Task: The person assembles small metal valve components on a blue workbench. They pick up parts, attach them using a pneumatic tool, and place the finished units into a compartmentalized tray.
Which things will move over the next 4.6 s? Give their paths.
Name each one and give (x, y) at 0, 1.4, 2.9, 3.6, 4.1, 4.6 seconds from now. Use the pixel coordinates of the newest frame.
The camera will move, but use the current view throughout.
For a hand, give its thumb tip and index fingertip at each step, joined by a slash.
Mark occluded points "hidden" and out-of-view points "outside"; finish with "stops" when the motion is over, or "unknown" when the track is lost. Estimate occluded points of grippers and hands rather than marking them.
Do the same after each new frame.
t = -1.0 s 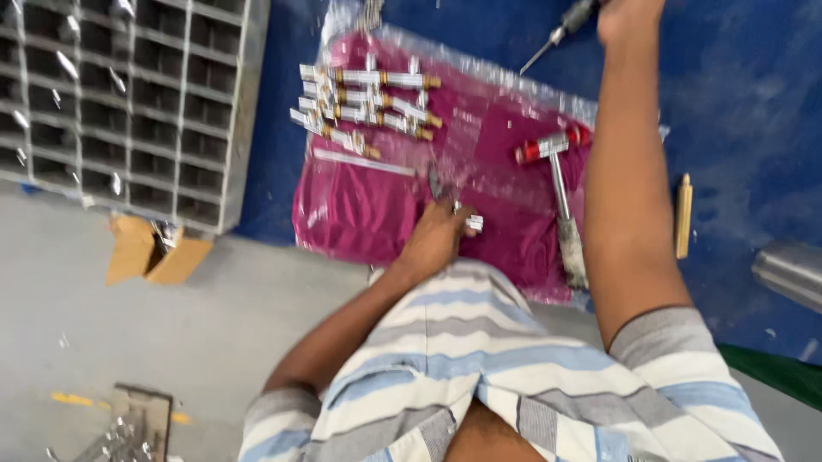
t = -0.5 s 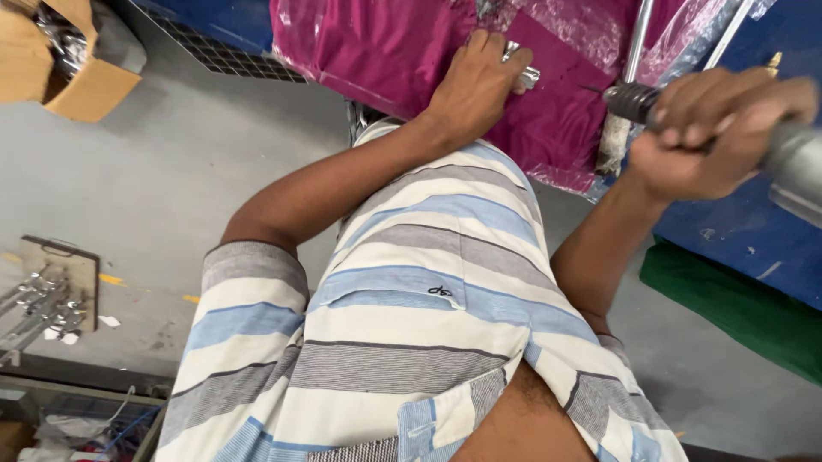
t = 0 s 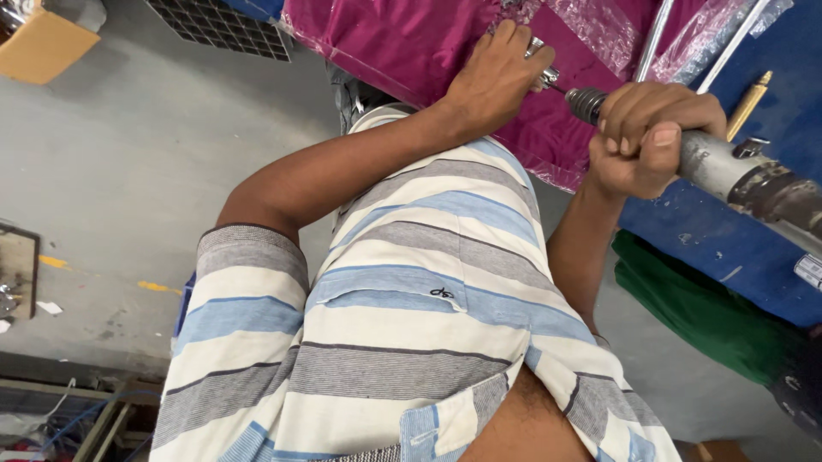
pneumatic screwdriver: (704, 159) (696, 151) outside stops
small chrome valve: (541, 67) (542, 82) (500, 86) (655, 54) hidden hidden
left hand: (534, 82)/(547, 54) (534, 91)/(543, 71) (478, 81)/(503, 75) (628, 35)/(647, 25) (626, 9)/outside (505, 82)/(507, 64)
right hand: (659, 123)/(658, 126) (655, 105)/(652, 109) (523, 86)/(512, 61) (669, 81)/(688, 66) outside unknown

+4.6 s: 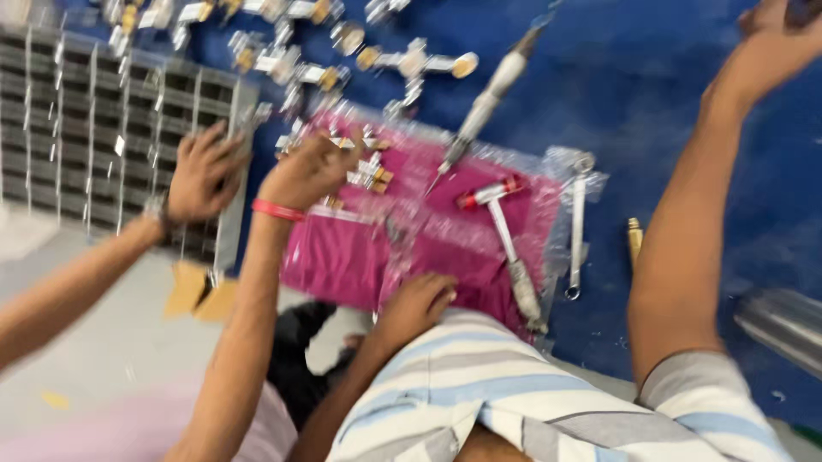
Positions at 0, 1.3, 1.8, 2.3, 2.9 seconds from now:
chrome mixer faucet body with brass ends: (414, 65) (434, 54) (431, 58) (426, 53) outside
left hand: (445, 287)/(446, 273) (417, 10)/outside unknown

